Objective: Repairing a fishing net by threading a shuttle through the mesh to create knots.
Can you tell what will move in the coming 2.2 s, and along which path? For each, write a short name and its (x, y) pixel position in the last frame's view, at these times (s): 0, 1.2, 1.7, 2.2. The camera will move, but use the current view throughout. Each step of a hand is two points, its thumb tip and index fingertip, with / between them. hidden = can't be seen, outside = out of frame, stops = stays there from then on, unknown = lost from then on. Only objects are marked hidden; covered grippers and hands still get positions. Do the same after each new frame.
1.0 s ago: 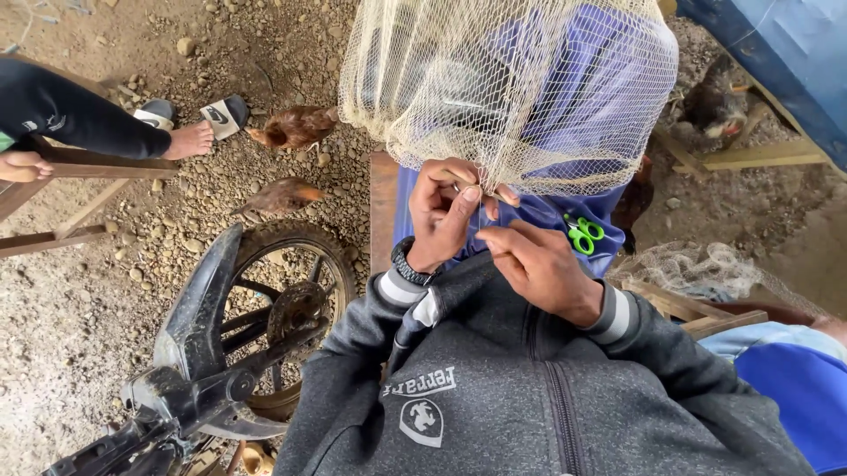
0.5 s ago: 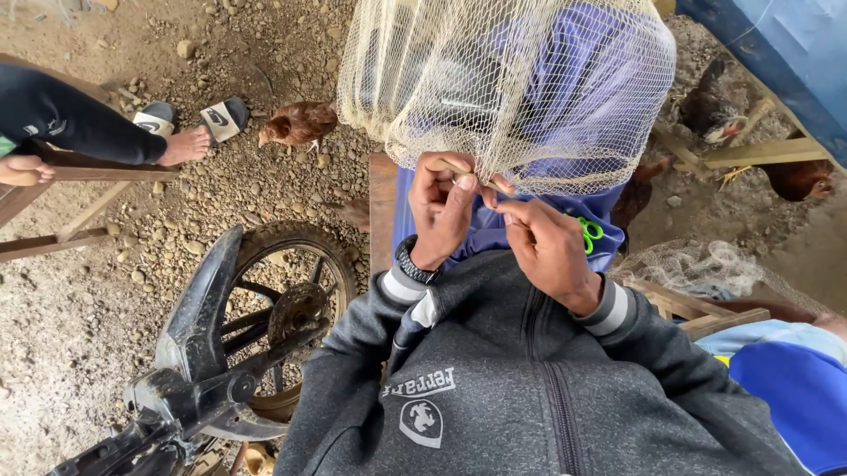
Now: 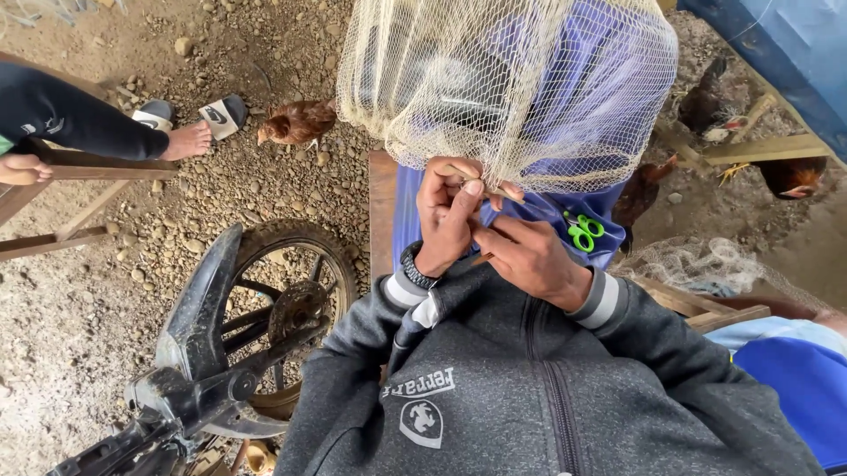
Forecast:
wooden netting shuttle: (482, 259) (479, 276) (466, 238) (497, 57)
cream mesh fishing net: (503, 93) (503, 94) (494, 74) (471, 84)
left hand: (476, 177)/(473, 172) (474, 177)/(472, 174) (487, 125)/(487, 124) (470, 120)/(485, 116)
right hand: (481, 227)/(468, 232) (476, 251)/(468, 247) (487, 207)/(487, 203) (532, 25)/(567, 64)

